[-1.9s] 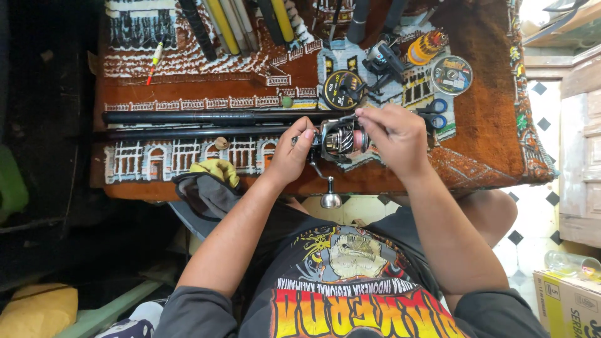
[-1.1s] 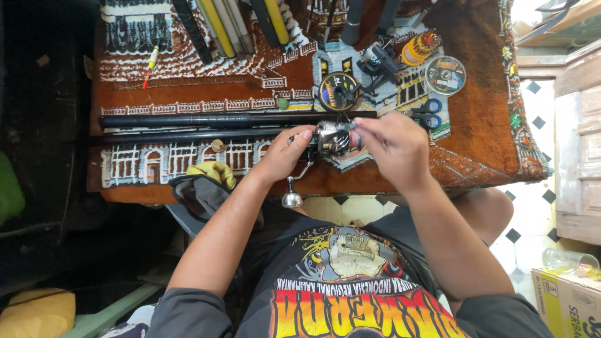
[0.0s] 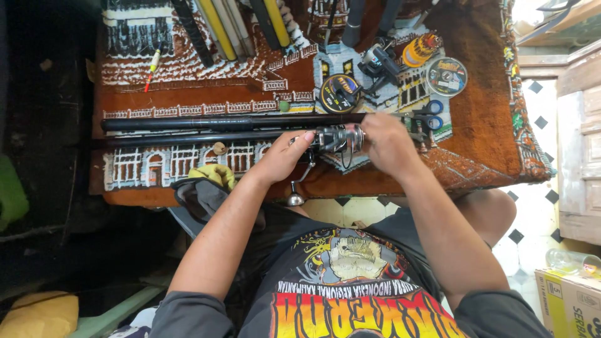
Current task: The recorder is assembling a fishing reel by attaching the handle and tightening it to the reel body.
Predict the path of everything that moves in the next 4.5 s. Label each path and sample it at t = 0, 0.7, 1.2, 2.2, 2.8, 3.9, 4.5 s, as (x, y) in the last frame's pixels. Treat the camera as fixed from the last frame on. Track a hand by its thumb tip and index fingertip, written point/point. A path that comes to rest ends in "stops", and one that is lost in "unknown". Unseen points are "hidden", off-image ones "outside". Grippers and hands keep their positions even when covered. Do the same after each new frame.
right hand: (359, 133)/(361, 138) (354, 113)/(348, 112) (356, 157)/(359, 154) (354, 161)/(358, 160) (352, 167)/(356, 169) (359, 163)/(362, 164) (351, 122)/(342, 123)

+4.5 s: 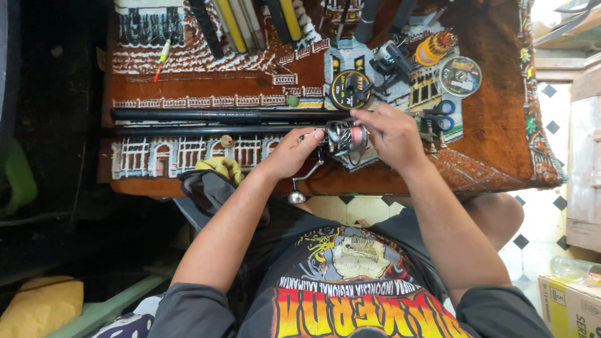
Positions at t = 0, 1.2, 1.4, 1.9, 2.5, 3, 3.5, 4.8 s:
right hand: (363, 119)/(353, 119) (360, 165)/(364, 164) (366, 148)/(368, 145) (359, 150)/(366, 152) (364, 113)/(360, 110) (363, 164)/(366, 165) (367, 119)/(360, 120) (360, 161)/(371, 157)

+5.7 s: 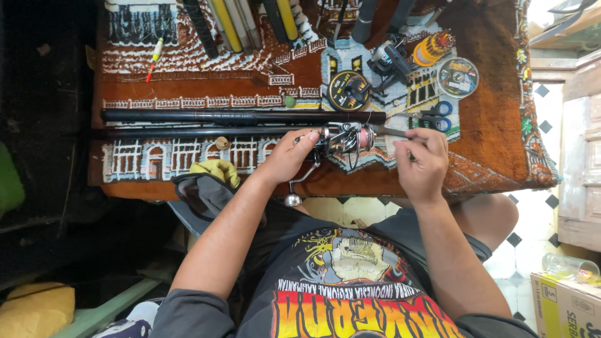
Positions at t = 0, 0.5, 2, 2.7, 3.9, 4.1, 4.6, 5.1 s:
right hand: (398, 139)/(399, 146) (344, 164)/(370, 120) (379, 172)/(356, 155) (370, 120)/(349, 118) (357, 158)/(363, 156) (359, 118)/(356, 116) (351, 162)/(360, 159) (357, 152)/(367, 147)

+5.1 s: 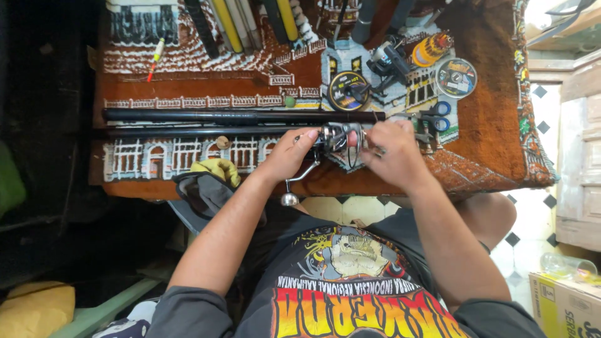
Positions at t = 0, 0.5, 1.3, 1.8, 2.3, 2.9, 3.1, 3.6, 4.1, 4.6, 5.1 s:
flat dark metal file: (423, 139) (423, 139) (423, 139) (423, 139) (423, 139) (423, 139) (423, 139) (423, 139) (423, 139) (423, 139) (404, 134)
right hand: (358, 151)/(367, 146) (361, 120)/(360, 116) (360, 118)/(357, 111) (356, 164)/(363, 158) (360, 136)/(363, 140) (356, 128)/(366, 128) (365, 126)/(356, 108) (359, 139)/(353, 124) (369, 140)/(369, 129) (359, 165)/(369, 163) (363, 111)/(358, 109)

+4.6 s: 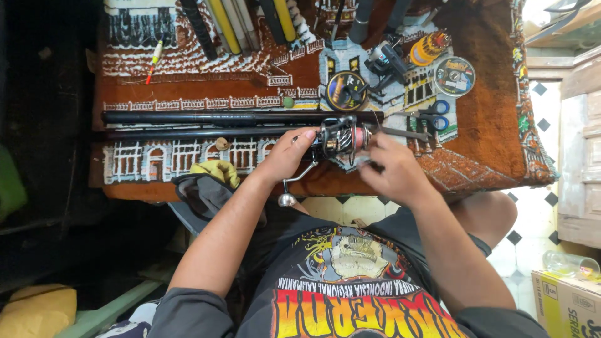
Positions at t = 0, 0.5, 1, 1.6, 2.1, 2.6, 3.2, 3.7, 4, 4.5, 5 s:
flat dark metal file: (404, 133) (395, 132) (390, 132) (375, 138) (380, 151) (379, 141) (388, 142) (387, 176) (375, 185) (368, 184) (378, 162)
right hand: (357, 165)/(367, 163) (360, 111)/(355, 109) (395, 144)/(398, 131) (368, 153)/(374, 153) (370, 148)/(380, 113) (364, 138)/(361, 113) (373, 136)/(371, 116) (372, 162)/(376, 157) (352, 171)/(358, 163) (356, 166)/(355, 158) (354, 145)/(354, 138)

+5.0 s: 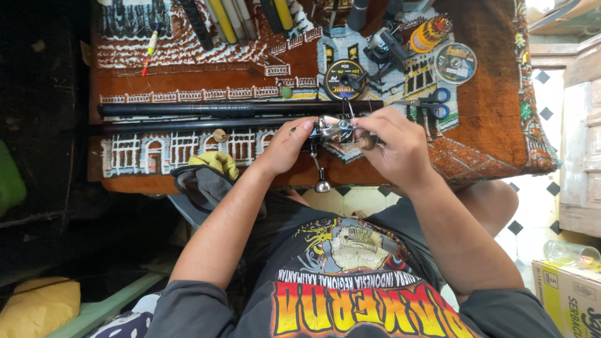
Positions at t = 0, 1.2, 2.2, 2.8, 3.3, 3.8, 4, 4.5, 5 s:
flat dark metal file: (373, 140) (376, 127) (362, 147) (375, 140) (370, 107) (370, 126) (374, 119) (384, 111) hidden
right hand: (352, 132)/(352, 125) (358, 137)/(350, 124) (341, 157)/(347, 142) (351, 127)/(357, 122) (350, 113)/(345, 113) (353, 132)/(342, 120) (364, 123)/(350, 113) (369, 116)/(361, 98) (404, 136)/(384, 108)

